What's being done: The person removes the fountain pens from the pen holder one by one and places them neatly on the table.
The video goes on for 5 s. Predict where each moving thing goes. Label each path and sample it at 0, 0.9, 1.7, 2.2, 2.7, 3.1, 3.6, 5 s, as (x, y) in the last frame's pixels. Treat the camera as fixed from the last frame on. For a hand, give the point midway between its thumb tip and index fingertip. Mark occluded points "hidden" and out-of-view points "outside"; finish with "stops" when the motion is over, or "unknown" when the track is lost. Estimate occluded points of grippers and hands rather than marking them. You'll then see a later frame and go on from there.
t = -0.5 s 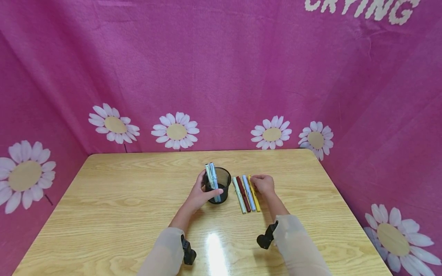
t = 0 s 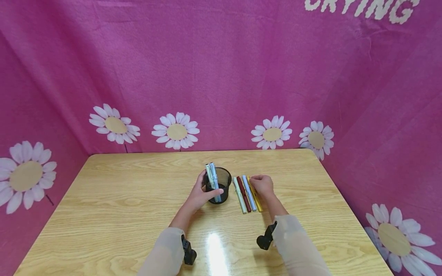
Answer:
right hand: (252, 177) (253, 178) (253, 177) (254, 176) (256, 175) (254, 171) (249, 167) (227, 162)

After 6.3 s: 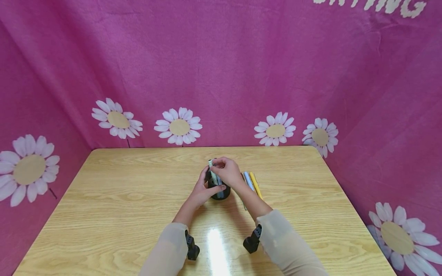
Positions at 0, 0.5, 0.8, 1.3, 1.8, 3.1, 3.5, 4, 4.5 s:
pale green fountain pen: (214, 177) (214, 177) (215, 178) (214, 178) (214, 179) (214, 179) (217, 175) (219, 171) (223, 167)
right hand: (214, 164) (214, 165) (214, 165) (213, 166) (212, 167) (211, 168) (215, 162) (219, 157) (224, 151)

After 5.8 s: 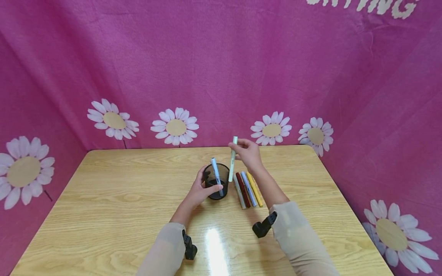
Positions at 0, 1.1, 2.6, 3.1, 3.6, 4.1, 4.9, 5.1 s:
pale green fountain pen: (233, 159) (248, 164) (265, 177) (265, 181) (266, 184) (264, 186) stops
right hand: (233, 142) (247, 146) (262, 160) (262, 164) (261, 168) (260, 170) (257, 172) (257, 173)

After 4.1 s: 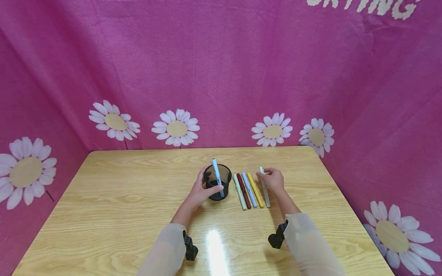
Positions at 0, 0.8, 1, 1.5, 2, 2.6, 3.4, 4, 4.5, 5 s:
pale green fountain pen: (264, 187) (264, 188) (264, 189) (264, 189) (262, 189) (262, 190) (261, 191) stops
right hand: (261, 171) (258, 173) (257, 174) (258, 173) (257, 174) (256, 174) (256, 174) (259, 174) (255, 167) (248, 162)

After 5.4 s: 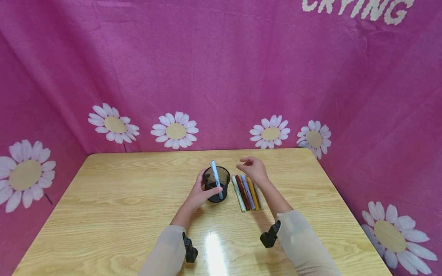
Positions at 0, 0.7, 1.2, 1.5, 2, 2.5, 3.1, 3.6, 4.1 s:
right hand: (241, 162) (231, 161) (223, 162) (219, 162) (216, 163) (214, 165) stops

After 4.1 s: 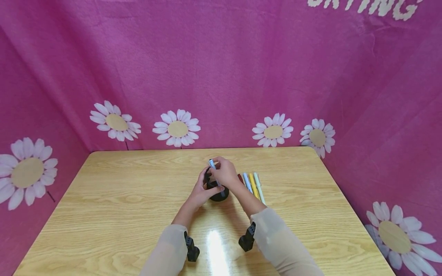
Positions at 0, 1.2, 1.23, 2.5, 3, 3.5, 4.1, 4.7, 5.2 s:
light blue fountain pen: (217, 178) (224, 165) (224, 165) (234, 158) (241, 157) (247, 160) (257, 167) (265, 176) (268, 182)
right hand: (214, 163) (225, 148) (226, 148) (236, 141) (241, 141) (248, 144) (257, 151) (264, 159) (267, 165)

